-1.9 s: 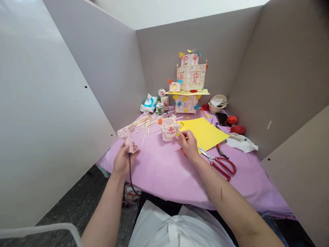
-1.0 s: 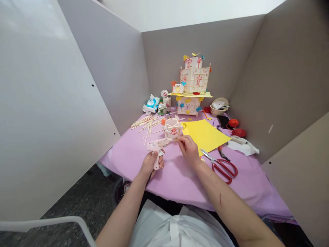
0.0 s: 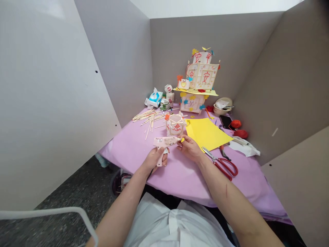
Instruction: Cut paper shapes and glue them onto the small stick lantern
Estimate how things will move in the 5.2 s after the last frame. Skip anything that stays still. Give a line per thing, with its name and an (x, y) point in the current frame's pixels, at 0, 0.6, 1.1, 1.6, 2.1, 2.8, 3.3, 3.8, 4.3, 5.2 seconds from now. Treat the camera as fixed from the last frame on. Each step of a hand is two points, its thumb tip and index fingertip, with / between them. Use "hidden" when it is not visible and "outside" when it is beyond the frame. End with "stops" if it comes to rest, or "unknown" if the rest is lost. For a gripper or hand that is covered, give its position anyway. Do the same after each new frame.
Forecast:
pink hot glue gun: (163, 144) (164, 144) (164, 144) (165, 145) (154, 140) stops
small yellow paper cutout: (182, 140) (183, 140) (183, 140) (185, 138) (186, 128) (176, 122) stops
left hand: (164, 147)/(168, 152) (165, 148)/(168, 153) (165, 148)/(168, 153) (166, 149)/(169, 154) (155, 142)/(160, 145) stops
right hand: (181, 140)/(182, 140) (181, 140)/(181, 141) (182, 140)/(181, 141) (184, 137)/(184, 138) (189, 129)/(187, 130) (180, 121)/(179, 125) (180, 122)/(179, 125) (179, 122)/(180, 125) (179, 122)/(180, 125) (180, 123)/(183, 122)

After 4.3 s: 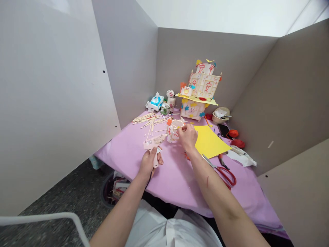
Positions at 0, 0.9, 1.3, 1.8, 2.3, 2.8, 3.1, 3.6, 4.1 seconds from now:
pink hot glue gun: (154, 145) (154, 145) (154, 145) (154, 145) (154, 144) (134, 129) (137, 135) (134, 137) (134, 137)
left hand: (156, 147)/(160, 149) (156, 147)/(160, 149) (156, 147)/(160, 149) (157, 147)/(160, 149) (157, 147)/(160, 149) (136, 136)/(133, 135) (142, 139)/(136, 135) (172, 142)/(168, 137) (170, 144)/(168, 136)
right hand: (182, 128)/(182, 131) (183, 129)/(185, 128) (181, 127)/(184, 126) (181, 128)/(184, 127) (190, 135)/(192, 135) (193, 140)/(193, 139) (191, 139)/(193, 139) (189, 144)/(195, 142) (181, 137)/(182, 135)

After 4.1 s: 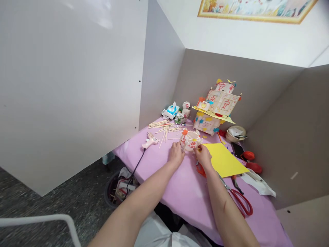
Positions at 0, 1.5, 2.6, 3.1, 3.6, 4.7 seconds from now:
small white stick lantern with red markings: (191, 141) (188, 130) hidden (174, 140) (183, 139) (200, 137)
small yellow paper cutout: (194, 140) (183, 121) hidden hidden hidden hidden
left hand: (184, 153)/(182, 144) (183, 132)/(186, 128) unknown
right hand: (196, 148)/(196, 147) (212, 145)/(212, 144) unknown

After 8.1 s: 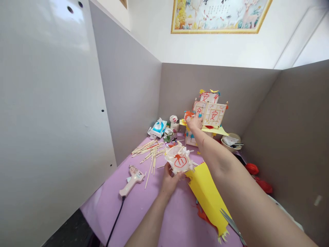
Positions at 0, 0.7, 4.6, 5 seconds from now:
small white stick lantern with red markings: (178, 158) (183, 107) (164, 117) (173, 125)
small paper box lantern with orange and blue cutouts: (190, 117) (234, 129) (191, 114) (191, 117)
left hand: (182, 171)/(174, 161) (185, 117)/(179, 112) (165, 118)/(158, 115) (172, 128)/(165, 124)
right hand: (188, 119)/(197, 114) (235, 136)/(250, 131) (193, 117)/(204, 111) (191, 123)/(200, 116)

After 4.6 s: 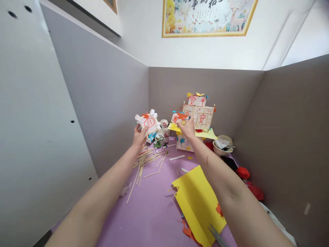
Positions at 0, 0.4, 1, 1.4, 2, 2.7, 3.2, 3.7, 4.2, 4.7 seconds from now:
small white stick lantern with red markings: (149, 124) (156, 133) (205, 151) (217, 152) (235, 134) (226, 137) (227, 139) (227, 139) (227, 139) (225, 135)
left hand: (148, 125)/(143, 122) (155, 137)/(149, 132) (205, 162)/(191, 149) (209, 165)/(194, 149) (179, 189)/(178, 177) (178, 188)/(178, 176) (178, 188)/(177, 175) (179, 189)/(179, 180) (177, 186)/(177, 180) (177, 185)/(176, 178)
right hand: (179, 123)/(190, 116) (177, 129)/(187, 121) (201, 158)/(222, 144) (212, 154)/(235, 146) (228, 134)/(250, 130) (220, 138)/(238, 135) (222, 144)/(243, 142) (231, 172)/(241, 167) (224, 148)/(245, 143) (220, 136)/(235, 131)

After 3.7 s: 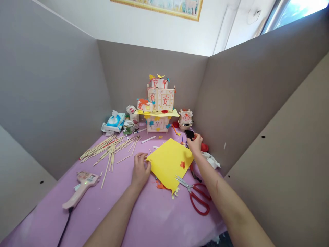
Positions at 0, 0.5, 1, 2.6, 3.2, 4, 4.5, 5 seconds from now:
right hand: (188, 139)/(194, 134) (183, 123)/(196, 117) (181, 115)/(191, 109) (183, 117)/(190, 108) unknown

